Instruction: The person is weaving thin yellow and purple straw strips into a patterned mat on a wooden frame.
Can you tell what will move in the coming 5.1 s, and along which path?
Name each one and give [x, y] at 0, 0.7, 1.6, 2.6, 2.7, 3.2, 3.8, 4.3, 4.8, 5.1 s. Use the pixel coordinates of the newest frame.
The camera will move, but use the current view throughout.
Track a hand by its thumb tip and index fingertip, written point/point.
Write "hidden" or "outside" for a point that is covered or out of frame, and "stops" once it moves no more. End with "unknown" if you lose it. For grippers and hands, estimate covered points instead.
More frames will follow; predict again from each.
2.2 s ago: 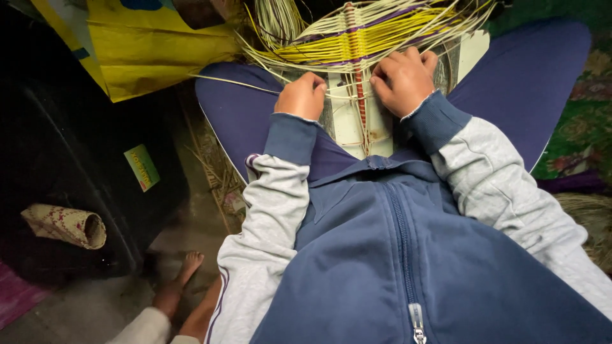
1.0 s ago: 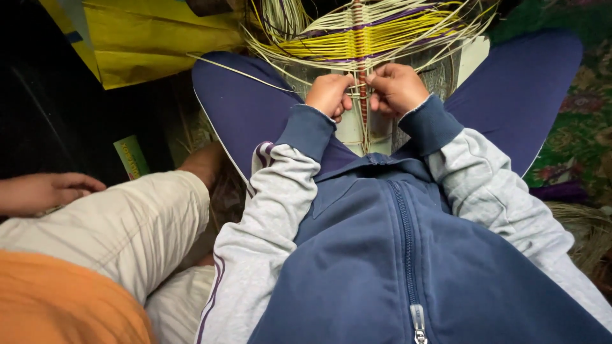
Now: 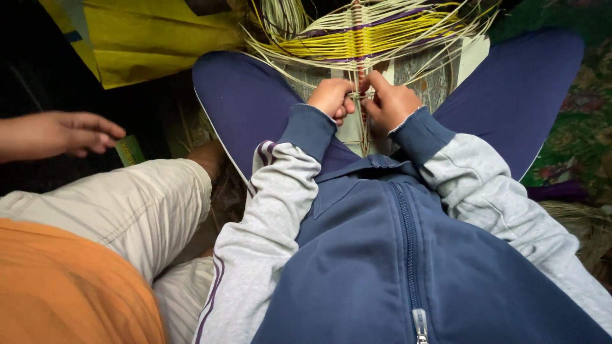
bundle of pale straw strips: [281, 17] [281, 17] [281, 17] [281, 17] [281, 17] [281, 17] [281, 17] [281, 17] outside outside
left hand: [351, 85]/[355, 88] [353, 95]/[353, 97] [362, 94]/[360, 97] [351, 94]/[348, 96] [351, 93]/[349, 96] [347, 93]/[342, 99] [350, 92]/[345, 97] outside [303, 4]/outside outside
right hand: [367, 105]/[368, 90] [371, 99]/[374, 87] [378, 85]/[373, 83] [375, 91]/[378, 90] [377, 91]/[380, 90] [380, 89]/[381, 89] [371, 92]/[374, 91] [374, 86]/[379, 85] [391, 69]/[397, 48] [363, 41]/[360, 33]

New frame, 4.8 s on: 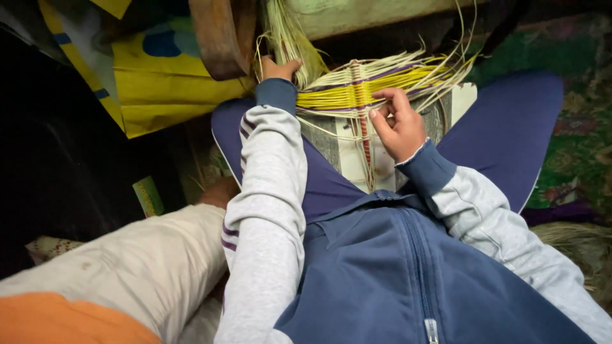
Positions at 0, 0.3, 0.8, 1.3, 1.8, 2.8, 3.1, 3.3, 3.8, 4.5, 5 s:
cream straw strip: hidden hidden hidden [292, 70] [366, 68] [372, 128] [371, 136] [367, 136] [383, 37] [354, 57] [317, 70]
bundle of pale straw strips: [295, 48] [294, 42] [287, 44] [285, 43] [276, 44] stops
left hand: [298, 59]/[270, 54] [283, 41]/[268, 38] [279, 38]/[267, 33] [276, 38]/[257, 36] [284, 49]/[262, 32] [364, 133]/[373, 120] [374, 138]/[375, 136] [360, 128]/[356, 124] [282, 73]/[291, 61] [300, 67]/[294, 69] [316, 84]/[319, 75]
right hand: [375, 113]/[377, 96] [347, 92]/[344, 87] [295, 81]/[296, 79] [312, 107]/[315, 105] [393, 115]/[394, 110] [386, 137]/[386, 130] [378, 139]/[380, 137] [382, 131]/[386, 132] [469, 58]/[478, 53] [409, 55]/[419, 25] [334, 104]/[330, 73]

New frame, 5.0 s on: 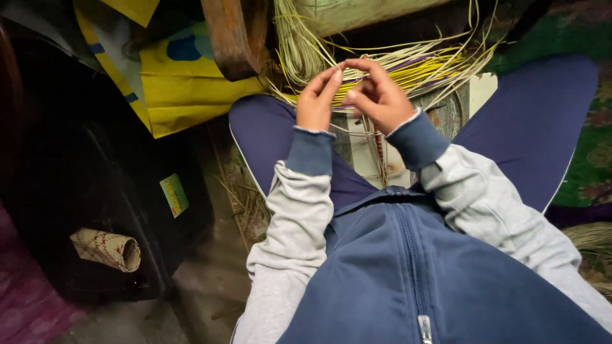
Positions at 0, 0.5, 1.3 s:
cream straw strip: [337, 63] [336, 66] [445, 72]
left hand: [336, 77]/[340, 68] [345, 99]/[348, 100] [313, 93]/[315, 88]
right hand: [354, 95]/[349, 65] [355, 97]/[354, 97] [607, 60]/[593, 61]

